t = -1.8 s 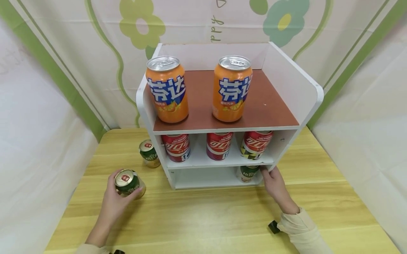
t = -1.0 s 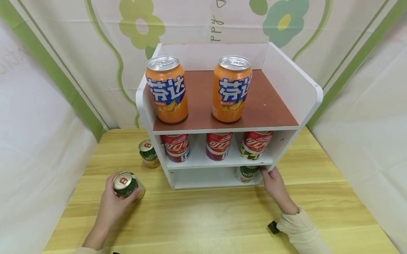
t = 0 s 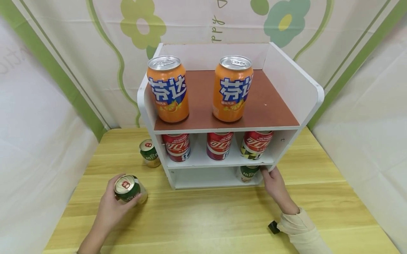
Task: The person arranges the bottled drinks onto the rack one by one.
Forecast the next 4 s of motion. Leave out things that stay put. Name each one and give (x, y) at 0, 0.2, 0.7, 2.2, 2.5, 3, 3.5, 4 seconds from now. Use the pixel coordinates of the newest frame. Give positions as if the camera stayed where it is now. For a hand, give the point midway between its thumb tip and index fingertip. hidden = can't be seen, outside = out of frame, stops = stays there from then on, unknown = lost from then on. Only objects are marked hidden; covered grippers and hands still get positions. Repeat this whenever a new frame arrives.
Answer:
green and gold drink can: (130, 190) (133, 191) (141, 193) (169, 198) (176, 198) (187, 195) (199, 190) (205, 182)
left hand: (130, 187) (133, 189) (143, 193) (174, 198) (182, 198) (193, 195) (205, 189) (211, 184)

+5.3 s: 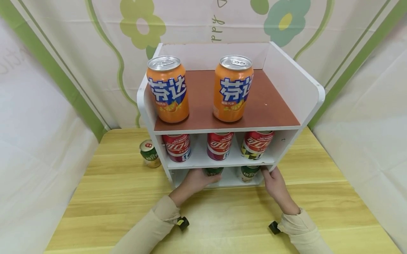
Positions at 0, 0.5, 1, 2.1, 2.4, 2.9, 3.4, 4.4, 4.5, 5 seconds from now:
left hand: (216, 165) (218, 165) (218, 164) (215, 170) (211, 171) (206, 177) (203, 185) (177, 196) (173, 194) (152, 179)

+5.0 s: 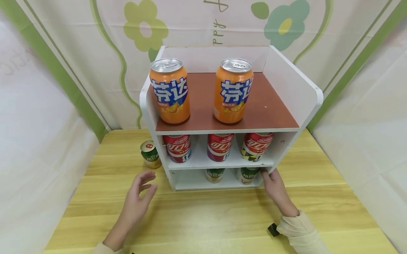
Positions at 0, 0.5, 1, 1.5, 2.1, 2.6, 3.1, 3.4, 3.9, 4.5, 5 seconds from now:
green and gold drink can: (151, 155) (151, 155) (151, 155) (150, 153) (150, 151) (149, 152) (149, 155) (148, 156) (147, 160) (147, 168) (147, 179)
left hand: (153, 180) (143, 167) (145, 155) (148, 152) (149, 150) (151, 152) (150, 155) (150, 156) (149, 161) (149, 169) (151, 179)

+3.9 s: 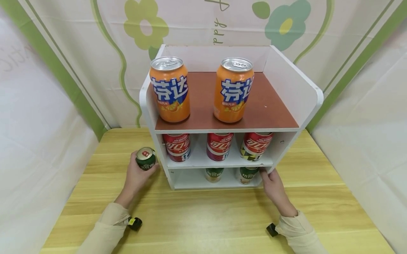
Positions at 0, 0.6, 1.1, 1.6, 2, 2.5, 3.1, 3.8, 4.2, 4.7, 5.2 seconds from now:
green and gold drink can: (146, 159) (146, 167) (146, 178) (149, 186) (152, 191) (162, 195) (174, 194) (185, 190) (190, 185) (191, 181) (192, 179)
left hand: (148, 160) (148, 168) (150, 178) (153, 187) (157, 192) (166, 197) (179, 195) (188, 191) (193, 186) (193, 179) (193, 174)

